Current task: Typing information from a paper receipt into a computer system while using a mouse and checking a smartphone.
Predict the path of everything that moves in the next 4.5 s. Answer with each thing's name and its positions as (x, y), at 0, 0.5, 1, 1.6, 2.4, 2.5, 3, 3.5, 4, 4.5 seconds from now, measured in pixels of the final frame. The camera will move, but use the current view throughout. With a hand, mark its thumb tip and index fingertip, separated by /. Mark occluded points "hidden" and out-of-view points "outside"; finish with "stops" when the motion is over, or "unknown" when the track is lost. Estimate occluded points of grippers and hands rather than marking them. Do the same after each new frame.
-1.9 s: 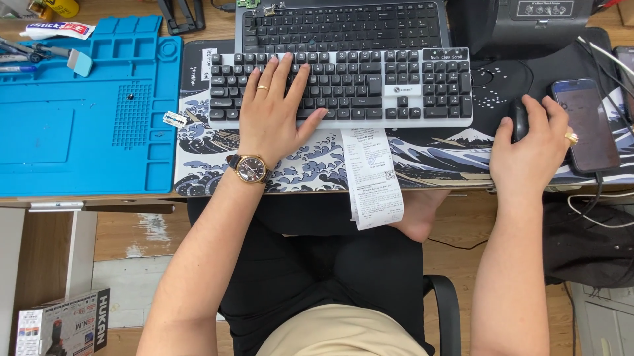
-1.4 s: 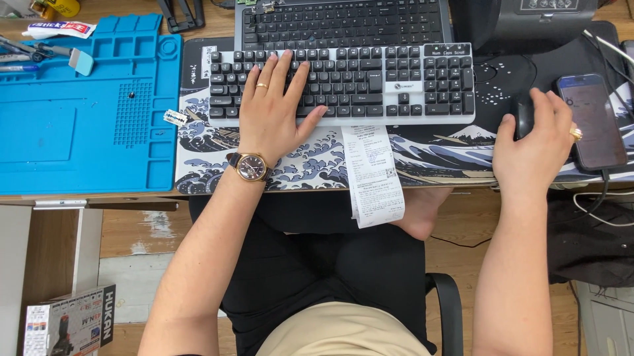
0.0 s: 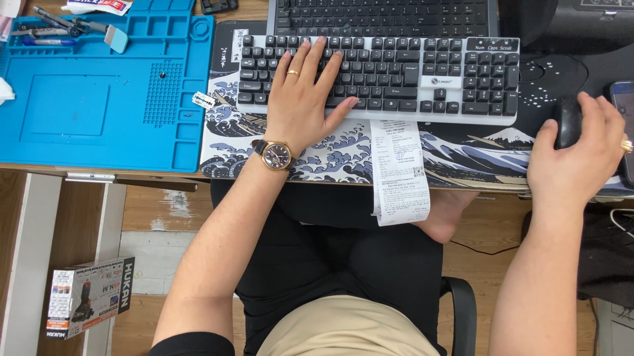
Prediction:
right hand: (555, 125)/(579, 96) (550, 124)/(568, 100) (546, 127)/(562, 103) (552, 121)/(572, 100) (548, 121)/(568, 98) (546, 122)/(565, 99) (549, 124)/(566, 102) stops

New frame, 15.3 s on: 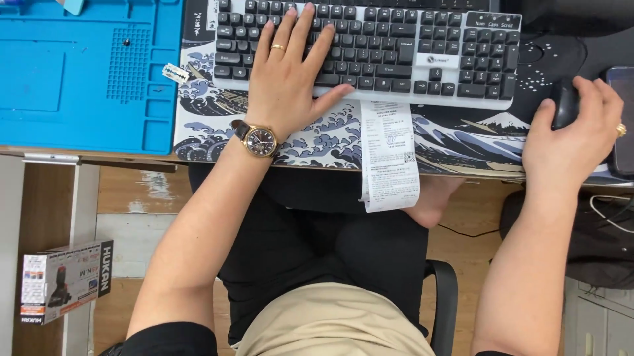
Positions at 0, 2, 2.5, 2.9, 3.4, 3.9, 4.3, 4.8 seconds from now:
left hand: (353, 89)/(331, 27) (249, 132)/(240, 126) unknown

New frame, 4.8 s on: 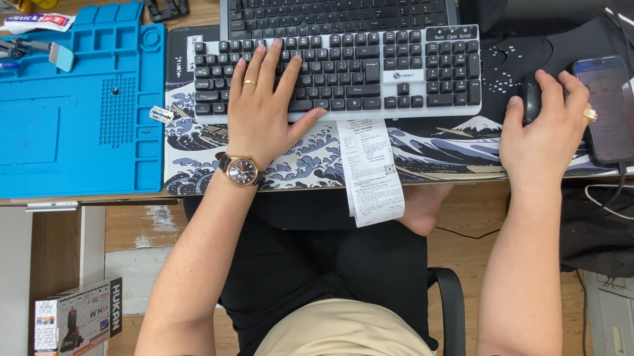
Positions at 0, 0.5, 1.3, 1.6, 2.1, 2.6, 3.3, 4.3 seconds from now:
left hand: (325, 109)/(298, 56) (324, 111)/(298, 57) (323, 111)/(298, 56) (323, 110)/(298, 56) (323, 109)/(297, 56) (322, 111)/(297, 58) (324, 111)/(299, 58) (312, 103)/(302, 56)
right hand: (518, 100)/(539, 74) (517, 105)/(548, 81) (515, 103)/(549, 71) (515, 104)/(537, 74) (514, 96)/(547, 67) (429, 97)/(443, 80) (435, 135)/(461, 101) (522, 107)/(552, 73)

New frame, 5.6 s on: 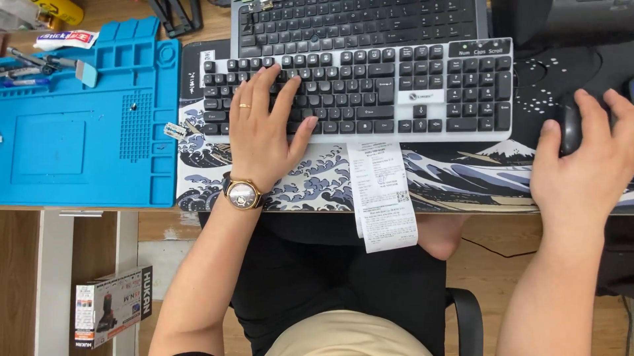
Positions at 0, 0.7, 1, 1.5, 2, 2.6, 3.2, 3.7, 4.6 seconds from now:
left hand: (312, 116)/(298, 81) (312, 114)/(297, 81) (313, 115)/(298, 81) (314, 115)/(298, 81) (314, 115)/(298, 81) (314, 115)/(298, 81) (344, 129)/(329, 86) (462, 170)/(461, 126) (463, 167)/(455, 138)

